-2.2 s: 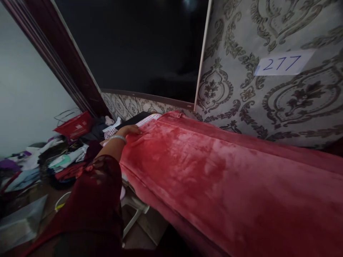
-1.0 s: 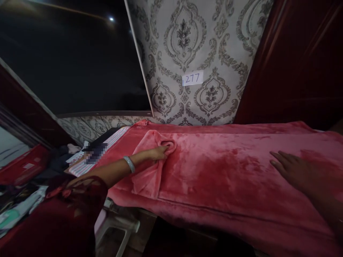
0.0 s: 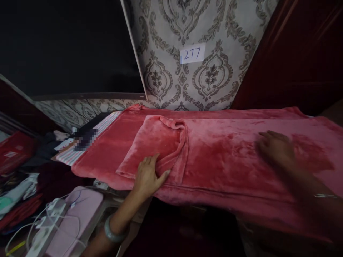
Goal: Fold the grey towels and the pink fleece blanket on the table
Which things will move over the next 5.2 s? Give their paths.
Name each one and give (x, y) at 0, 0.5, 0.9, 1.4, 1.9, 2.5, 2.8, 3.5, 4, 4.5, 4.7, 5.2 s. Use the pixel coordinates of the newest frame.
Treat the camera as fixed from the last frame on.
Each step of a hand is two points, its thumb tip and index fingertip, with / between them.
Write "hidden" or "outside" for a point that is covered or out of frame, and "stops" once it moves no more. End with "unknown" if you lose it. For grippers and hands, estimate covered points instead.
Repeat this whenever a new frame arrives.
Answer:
pink fleece blanket: (225, 152) (230, 151) (226, 148) (227, 149) (230, 147) (230, 147) (228, 146) (227, 150) stops
left hand: (168, 170)/(164, 155) (180, 181)/(181, 165) (175, 178)/(179, 174) (174, 176)/(180, 174) (177, 176)/(181, 173) (179, 180)/(183, 174) (180, 180)/(185, 174) (161, 125)/(159, 119) (161, 126)/(159, 120) (156, 143)/(156, 132) (156, 143)/(156, 133) (154, 156)/(157, 145)

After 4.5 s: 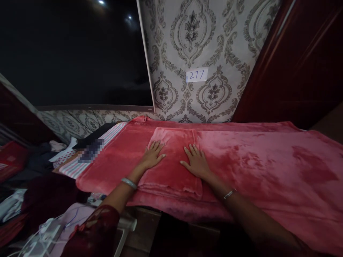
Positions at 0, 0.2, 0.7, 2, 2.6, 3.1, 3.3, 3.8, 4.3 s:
pink fleece blanket: (238, 161) (238, 161) (238, 161) (238, 161) (246, 161) (241, 159) (238, 159) (241, 160) (240, 161)
left hand: (165, 154)/(164, 144) (165, 154)/(164, 144) (166, 168)/(167, 156) (164, 179)/(169, 164) (189, 192)/(192, 190) (186, 191)/(192, 187) (189, 194)/(197, 192) (183, 171)/(184, 161) (172, 177)/(171, 160)
right hand: (180, 161)/(184, 148) (181, 161)/(185, 148) (190, 183)/(186, 170) (198, 197)/(188, 189) (200, 147)/(200, 143) unknown

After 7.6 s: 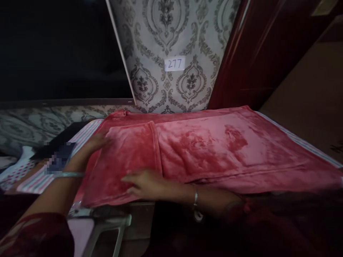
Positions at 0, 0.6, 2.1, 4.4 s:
pink fleece blanket: (185, 151) (186, 149) hidden (177, 151)
left hand: (114, 136)/(111, 132) (153, 133)/(152, 127) (183, 154)/(182, 153) (161, 132)/(160, 126)
right hand: (126, 191)/(120, 182) (177, 164)/(169, 161) unknown

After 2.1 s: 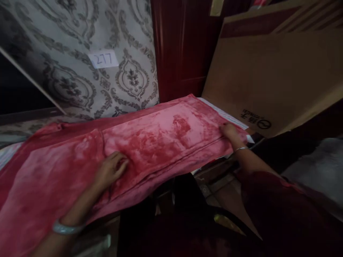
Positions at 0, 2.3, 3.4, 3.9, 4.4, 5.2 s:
pink fleece blanket: hidden (142, 150) (142, 150) (138, 148) (138, 147) (140, 140)
left hand: (127, 161)/(129, 160) (110, 142)/(109, 135) unknown

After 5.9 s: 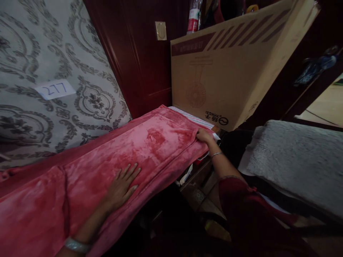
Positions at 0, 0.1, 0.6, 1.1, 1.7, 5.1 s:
pink fleece blanket: (115, 166) (115, 166) (115, 164) (114, 166) (114, 169) (103, 182)
left hand: (135, 184)/(140, 169) (135, 185)/(141, 170) (135, 185)/(141, 170) (135, 185)/(141, 170) (135, 187)/(140, 171) (62, 182)/(69, 177)
right hand: (194, 136)/(192, 135) (196, 135)/(193, 135) (198, 133)/(195, 134) (196, 133)/(195, 134) (174, 128)/(175, 125) (183, 126)/(184, 128)

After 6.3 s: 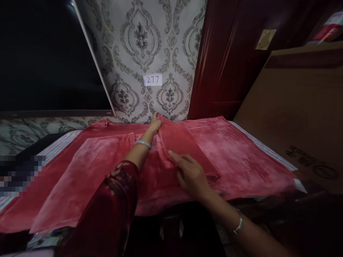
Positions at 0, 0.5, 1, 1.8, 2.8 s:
pink fleece blanket: (147, 164) (140, 164) (145, 160) (141, 162) (147, 160)
right hand: (179, 169)/(166, 153) (157, 184)/(150, 177) (204, 186)/(200, 184) (211, 181)/(208, 166) (212, 184)/(207, 166)

